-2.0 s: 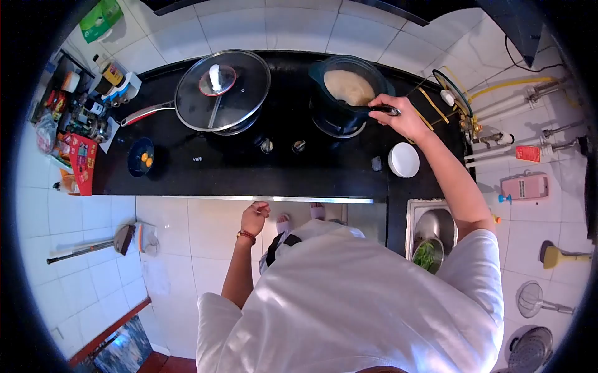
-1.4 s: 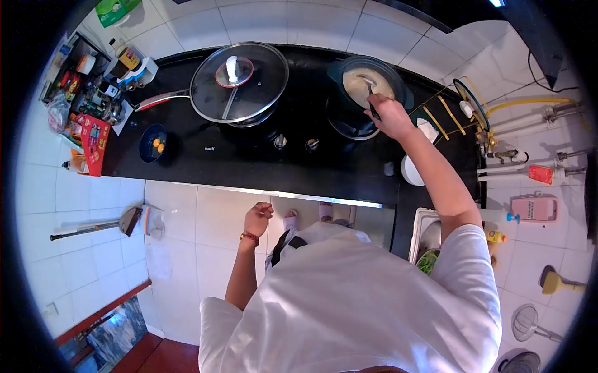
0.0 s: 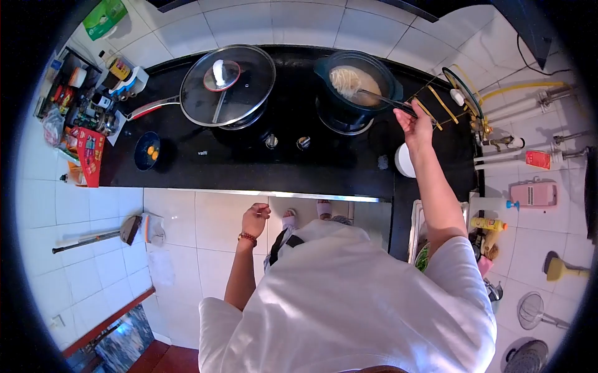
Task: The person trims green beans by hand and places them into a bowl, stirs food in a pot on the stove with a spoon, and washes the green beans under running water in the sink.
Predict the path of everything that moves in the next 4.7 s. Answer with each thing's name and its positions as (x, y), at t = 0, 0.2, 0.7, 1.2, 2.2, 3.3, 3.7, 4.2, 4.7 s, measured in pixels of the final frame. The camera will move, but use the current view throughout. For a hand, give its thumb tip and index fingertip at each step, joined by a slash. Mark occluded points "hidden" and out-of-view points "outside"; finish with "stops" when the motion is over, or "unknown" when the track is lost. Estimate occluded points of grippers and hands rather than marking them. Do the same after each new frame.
metal ladle with black handle: (378, 97) (387, 93) (393, 87) (374, 86) (377, 99) (389, 90) (389, 91) (372, 98) (361, 85)
right hand: (413, 101)/(407, 104) (428, 100)/(421, 102) (422, 78)/(420, 81) (389, 112)/(383, 99) (378, 104)/(383, 96) (421, 90)/(415, 94) (405, 96)/(405, 92) (394, 129)/(381, 114) (377, 111)/(367, 97)

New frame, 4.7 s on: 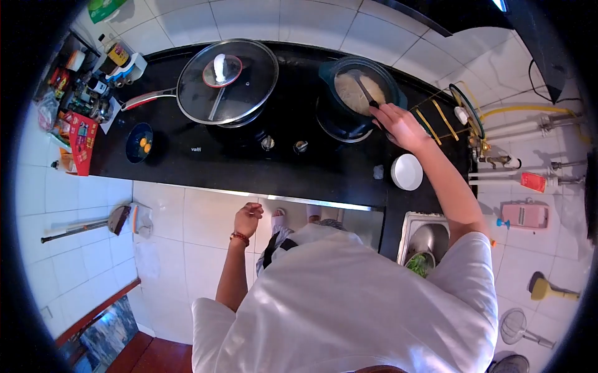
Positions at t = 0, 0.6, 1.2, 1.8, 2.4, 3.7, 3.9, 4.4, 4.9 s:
metal ladle with black handle: (368, 96) (386, 114) (376, 104) (376, 117) (366, 98) (367, 98) (375, 108) (372, 96) (393, 99)
right hand: (381, 125)/(374, 110) (389, 131)/(393, 120) (377, 121)/(380, 111) (379, 134)/(383, 121) (366, 117)/(371, 108) (370, 121)/(370, 111) (374, 127)/(377, 116) (381, 82)/(382, 90) (422, 101)/(415, 103)

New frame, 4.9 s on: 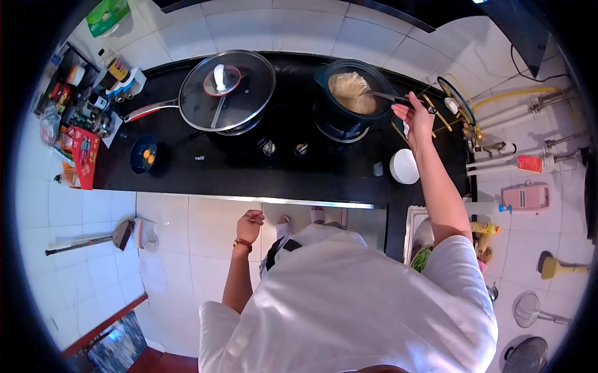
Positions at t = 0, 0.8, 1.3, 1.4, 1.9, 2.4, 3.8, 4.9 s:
metal ladle with black handle: (385, 96) (366, 114) (368, 118) stops
left hand: (258, 218)/(261, 214) (245, 232)/(246, 229) (245, 229)/(246, 226) (249, 227)/(250, 225) (296, 214)/(296, 212) (366, 244)/(366, 241) (412, 256)/(412, 256) (414, 260)/(413, 260)
right hand: (411, 93)/(405, 96) (375, 146)/(367, 131) (376, 152)/(381, 132) (376, 159)/(387, 138) (391, 260)/(396, 255) (443, 291)/(444, 289) (430, 259)/(435, 265) (419, 267)/(416, 268)

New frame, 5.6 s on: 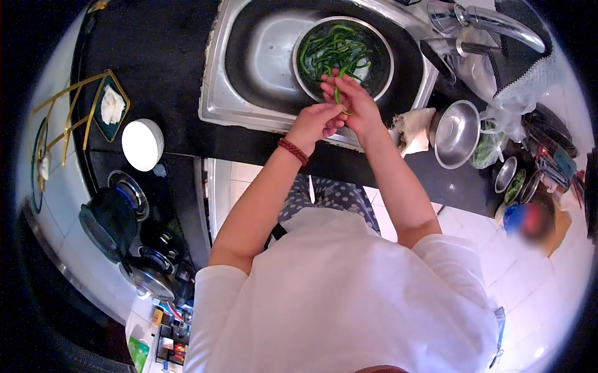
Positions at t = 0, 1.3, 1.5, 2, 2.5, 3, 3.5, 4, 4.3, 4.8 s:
bunch of green beans: (334, 54) (334, 54) (334, 54) (334, 54) (337, 48) (340, 57) (333, 55) (326, 63) (334, 61) (333, 71)
left hand: (338, 105)/(342, 110) (270, 66)/(278, 68) (267, 65)/(280, 67) (271, 66)/(276, 73) (285, 70)/(283, 67) (290, 87)/(289, 82) (288, 92)/(287, 88) stops
right hand: (339, 79)/(336, 75) (323, 72)/(317, 75) (326, 72)/(317, 73) (325, 70)/(317, 70) (330, 52)/(332, 30) (333, 54)/(348, 44) (325, 62)/(341, 43) (324, 59)/(340, 37) (336, 46)/(349, 44) (324, 42)/(327, 32)

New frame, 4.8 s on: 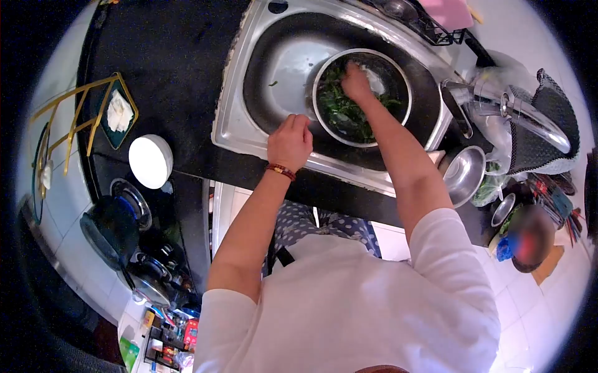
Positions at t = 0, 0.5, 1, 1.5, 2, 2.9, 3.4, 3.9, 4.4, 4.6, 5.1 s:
bunch of green beans: (350, 104) (357, 106) (368, 110) (373, 106) (373, 118) (347, 106) (357, 99) (345, 96) (369, 104) (367, 105) (357, 107)
left hand: (306, 129)/(305, 124) (309, 127)/(307, 121) (377, 80)/(375, 82) (366, 91)/(367, 89) (364, 132)/(358, 121) (327, 115)/(325, 120) (373, 82)/(365, 85) (330, 54)/(335, 61) (381, 107)/(374, 99) (381, 120)/(373, 113) (380, 113)/(377, 107)
right hand: (344, 72)/(349, 61) (366, 64)/(361, 80) (362, 104)/(357, 104) (405, 105)/(399, 98) (384, 124)/(385, 119) (364, 90)/(361, 76) (375, 102)/(377, 95) (392, 107)/(391, 101) (391, 94)/(386, 92) (389, 89)/(383, 91) (396, 83)/(376, 88)

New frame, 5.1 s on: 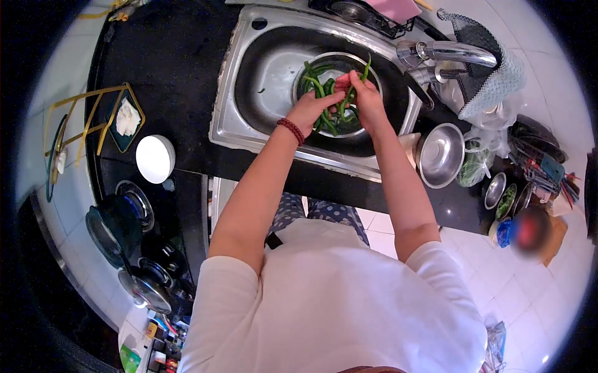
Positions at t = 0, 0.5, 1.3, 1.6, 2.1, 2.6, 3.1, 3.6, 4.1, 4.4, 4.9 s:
bunch of green beans: (327, 97) (320, 99) (299, 94) (283, 103) (289, 108) (296, 103) (328, 94) (301, 102) (286, 101) stops
left hand: (343, 97)/(343, 94) (331, 96)/(332, 98) (296, 80)/(306, 85) (291, 97)/(298, 101) (301, 99)/(303, 103) (310, 98)/(309, 98) (345, 93)/(342, 89) (303, 90)/(307, 92) (284, 85)/(288, 87) stops
right hand: (355, 71)/(340, 79) (368, 78)/(363, 79) (342, 114)/(349, 90) (335, 101)/(334, 91) (329, 88)/(348, 91) (331, 94)/(336, 85) (334, 112)/(340, 90) (342, 93)/(342, 85) (340, 88)/(345, 87) (336, 78)/(342, 77) (319, 83)/(314, 86)

